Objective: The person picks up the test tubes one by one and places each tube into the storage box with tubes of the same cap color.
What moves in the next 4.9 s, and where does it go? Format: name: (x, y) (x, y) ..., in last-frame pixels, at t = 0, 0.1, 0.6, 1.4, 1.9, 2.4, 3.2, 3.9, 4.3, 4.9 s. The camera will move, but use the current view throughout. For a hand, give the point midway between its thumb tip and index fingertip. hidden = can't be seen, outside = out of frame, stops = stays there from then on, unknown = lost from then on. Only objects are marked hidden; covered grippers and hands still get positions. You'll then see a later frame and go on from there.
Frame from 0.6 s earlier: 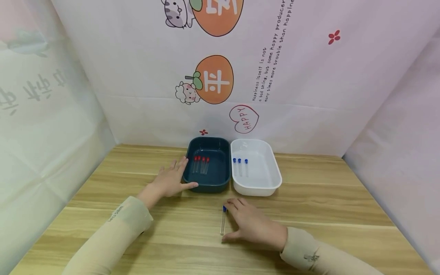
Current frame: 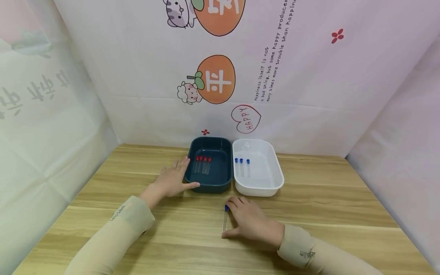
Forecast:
test tube with blue cap: (225, 220) (225, 220) (226, 218) (233, 215) (242, 196) (252, 182) (257, 169) (257, 166) (254, 166) (254, 168)
right hand: (228, 219) (228, 219) (228, 217) (237, 213) (246, 195) (256, 182) (261, 169) (261, 166) (258, 165) (258, 167)

